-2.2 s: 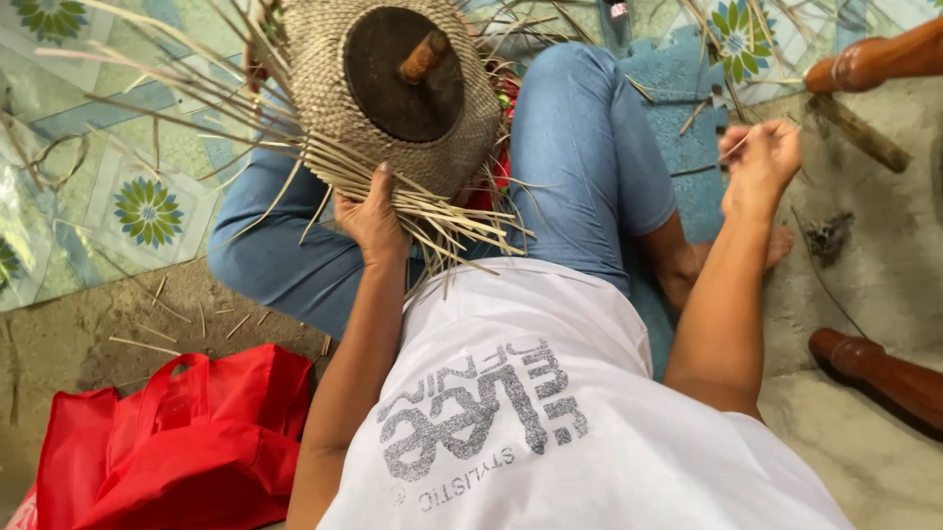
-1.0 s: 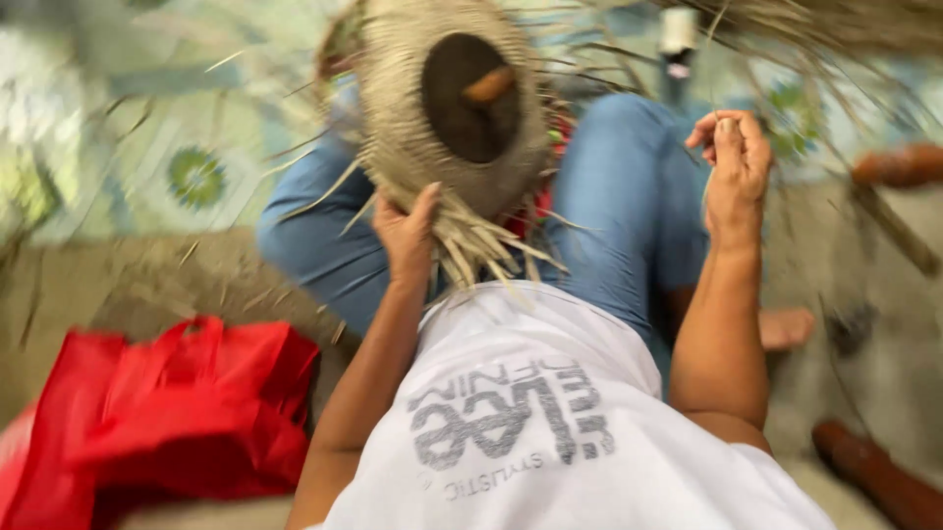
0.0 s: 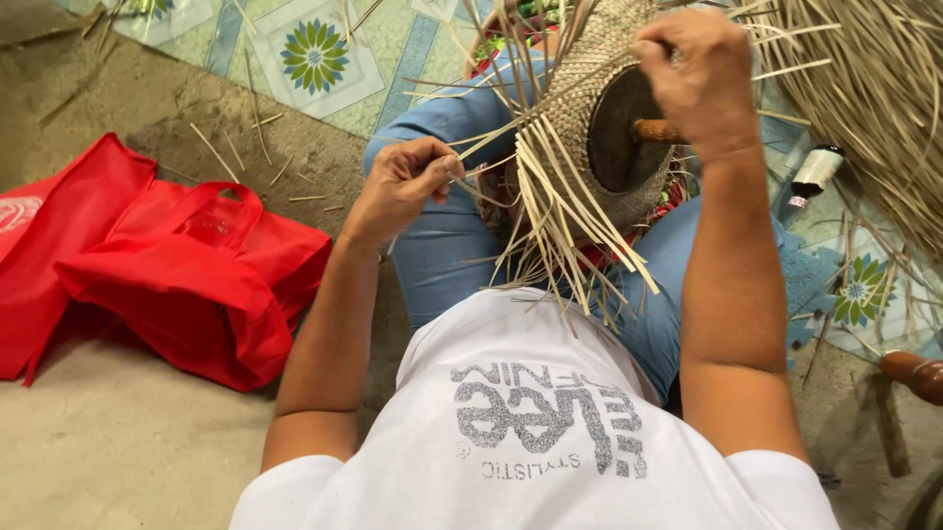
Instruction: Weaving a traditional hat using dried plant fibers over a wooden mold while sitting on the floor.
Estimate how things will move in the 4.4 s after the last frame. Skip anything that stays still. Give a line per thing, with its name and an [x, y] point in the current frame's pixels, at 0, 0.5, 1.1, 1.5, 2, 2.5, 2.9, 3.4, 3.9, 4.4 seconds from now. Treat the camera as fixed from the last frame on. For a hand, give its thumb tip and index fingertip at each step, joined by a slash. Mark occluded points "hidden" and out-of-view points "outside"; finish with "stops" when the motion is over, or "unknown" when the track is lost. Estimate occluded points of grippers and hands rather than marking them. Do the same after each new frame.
woven straw hat on wooden mold: [611, 121] [624, 118] [617, 109] [614, 105] [619, 109] [616, 104] [619, 106] [628, 102] [623, 106] [615, 100]
single dried fiber strip: [539, 109] [515, 121] [526, 130] [526, 120] hidden hidden hidden hidden hidden hidden
left hand: [455, 163]/[459, 173] [466, 151]/[479, 158] [486, 152]/[485, 166] [494, 123]/[493, 133] [522, 138]/[523, 138] [482, 167]/[482, 167] [517, 125]/[523, 118] [521, 122]/[529, 121] [522, 117]/[528, 120] [525, 110]/[525, 113]
right hand: [640, 38]/[635, 43] [678, 32]/[671, 33] [568, 113]/[567, 114] [581, 100]/[588, 99] [561, 108]/[566, 105] [552, 107]/[559, 104] [552, 107]/[560, 103] [551, 107]/[554, 105] [555, 102]/[559, 103] [567, 118]/[582, 112]

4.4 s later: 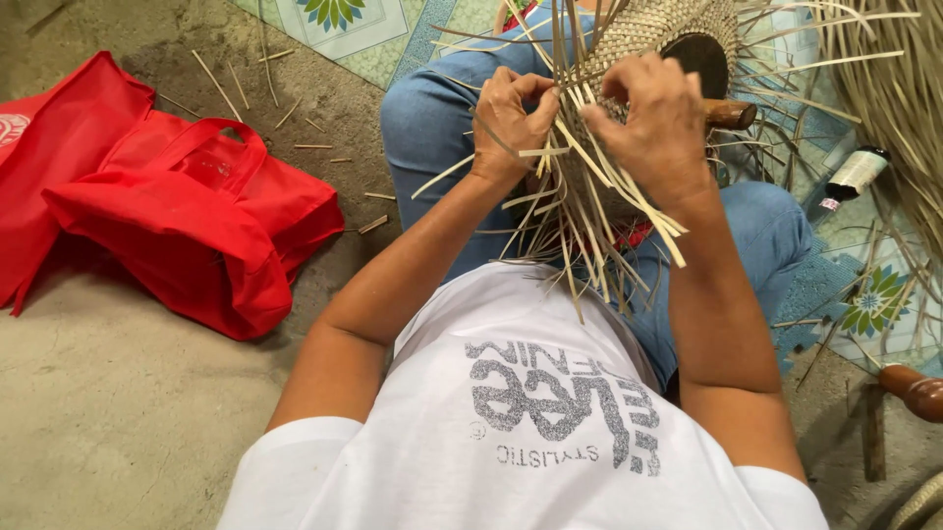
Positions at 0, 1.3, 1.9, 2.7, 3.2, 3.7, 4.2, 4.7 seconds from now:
woven straw hat on wooden mold: [651, 85] [662, 73] [664, 83] [667, 87] [668, 87] [675, 90] [671, 95] [665, 104]
left hand: [553, 89]/[552, 92] [557, 95]/[564, 96] [563, 99]/[569, 83] [568, 96]/[568, 96] [577, 97]/[577, 82] [576, 91]/[573, 109] [584, 95]/[588, 87] [575, 92]/[578, 102]
right hand: [596, 102]/[614, 96] [565, 109]/[560, 96] [570, 79]/[571, 68] [575, 135]/[567, 125] [573, 46]/[575, 25] [597, 124]/[591, 106] [604, 83]/[614, 84] [599, 244]/[589, 223]

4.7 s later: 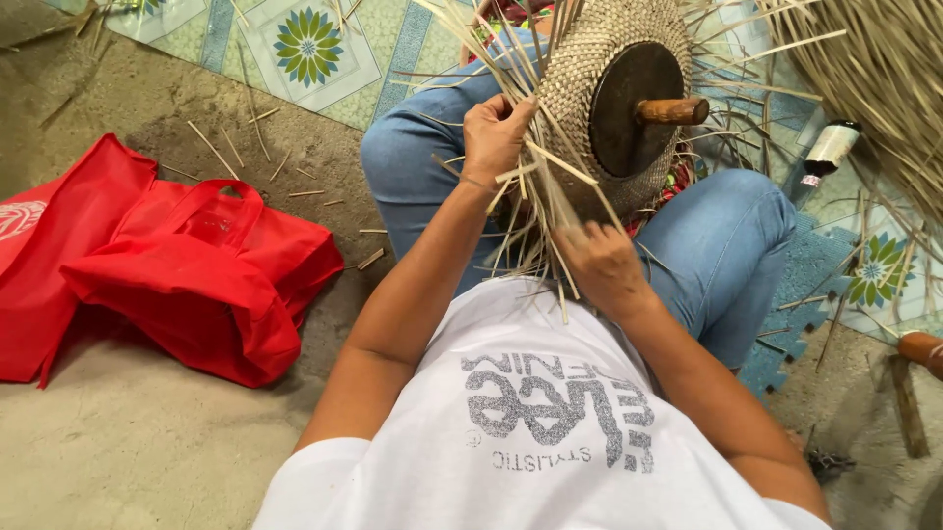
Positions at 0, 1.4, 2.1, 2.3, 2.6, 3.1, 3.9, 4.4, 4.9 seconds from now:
left hand: [528, 104]/[533, 111] [538, 122]/[524, 113] [536, 117]/[524, 120] [529, 130]/[522, 130] [515, 136]/[512, 130] [514, 137]/[515, 134] stops
right hand: [577, 240]/[563, 222] [672, 113]/[705, 87] [511, 151]/[502, 148] [463, 190]/[453, 192] [568, 132]/[552, 111] [553, 131]/[530, 117] [543, 149]/[548, 109] [537, 165]/[546, 109] [557, 149]/[539, 117]

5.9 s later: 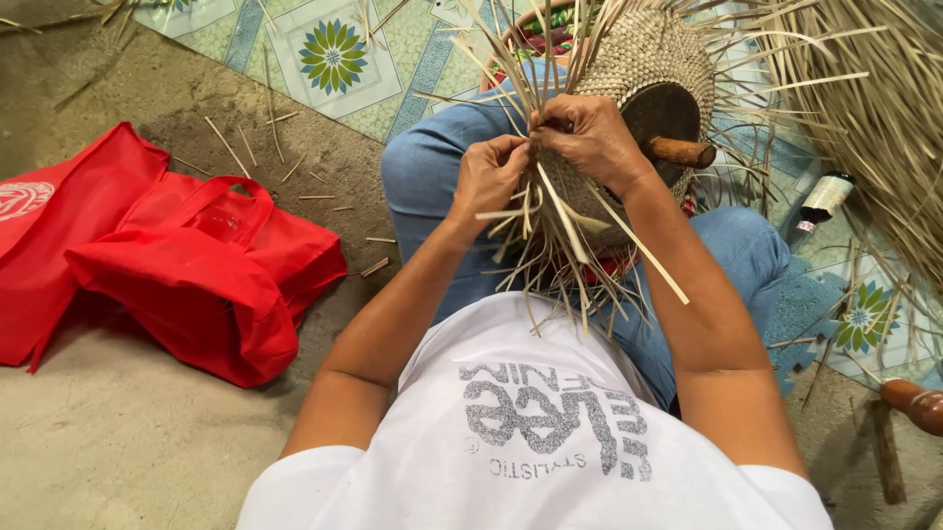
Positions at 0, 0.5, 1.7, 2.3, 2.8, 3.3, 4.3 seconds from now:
left hand: [525, 155]/[535, 150] [534, 149]/[539, 147] [540, 144]/[540, 141] [546, 142]/[549, 147] [543, 139]/[544, 137] [545, 141]/[542, 144] [547, 143]/[553, 132]
right hand: [533, 139]/[530, 130] [547, 140]/[537, 137] [545, 159]/[550, 161] [564, 106]/[559, 94] [554, 143]/[551, 139] [558, 161]/[554, 148] [555, 124]/[551, 111]

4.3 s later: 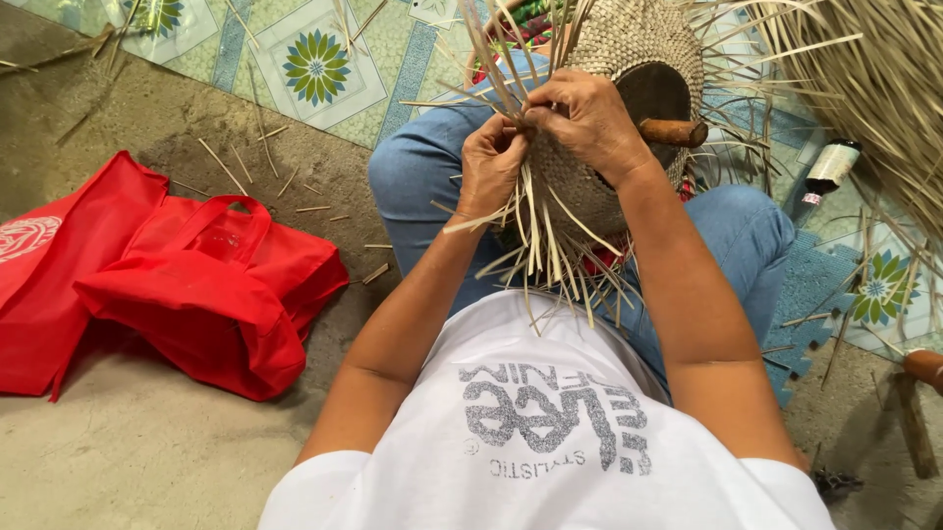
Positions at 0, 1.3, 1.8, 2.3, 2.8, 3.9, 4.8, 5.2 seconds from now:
left hand: [528, 138]/[532, 126] [534, 135]/[538, 128] [542, 129]/[539, 146] [545, 135]/[537, 124] [538, 115]/[529, 121] [516, 140]/[527, 131] [531, 134]/[536, 138] [531, 137]/[534, 130]
right hand: [531, 118]/[526, 105] [543, 120]/[544, 110] [554, 148]/[546, 150] [547, 135]/[541, 124] [446, 203]/[448, 202] [520, 127]/[527, 122] [536, 135]/[534, 128] [532, 120]/[535, 111]

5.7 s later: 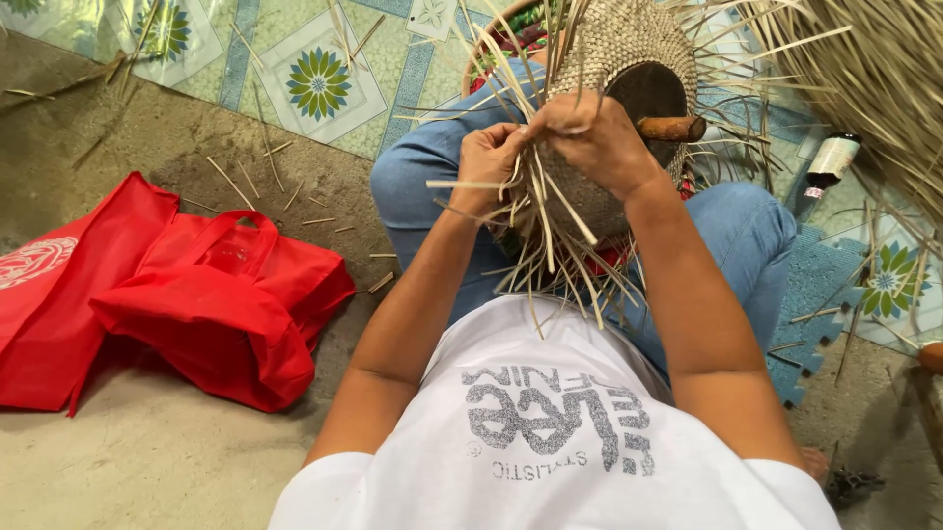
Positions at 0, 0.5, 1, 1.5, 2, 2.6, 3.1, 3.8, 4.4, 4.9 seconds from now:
woven straw hat on wooden mold: [616, 106] [614, 108] [618, 112] [616, 109] [618, 106] [616, 107] [615, 104] [609, 110] [603, 118] [593, 113]
left hand: [526, 133]/[530, 139] [525, 137]/[525, 124] [530, 132]/[532, 135] [530, 136]/[534, 120] [535, 127]/[537, 129] [531, 132]/[533, 124] [540, 124]/[535, 112] [547, 158]/[531, 144] [530, 176]/[514, 163] [531, 162]/[516, 154]
right hand: [542, 132]/[535, 130] [526, 122]/[529, 114] [534, 103]/[529, 108] [535, 118]/[537, 105] [544, 119]/[539, 116] [541, 123]/[538, 114] [609, 184]/[606, 182] [659, 119]/[657, 126] [642, 135]/[642, 148] [605, 161]/[613, 171]

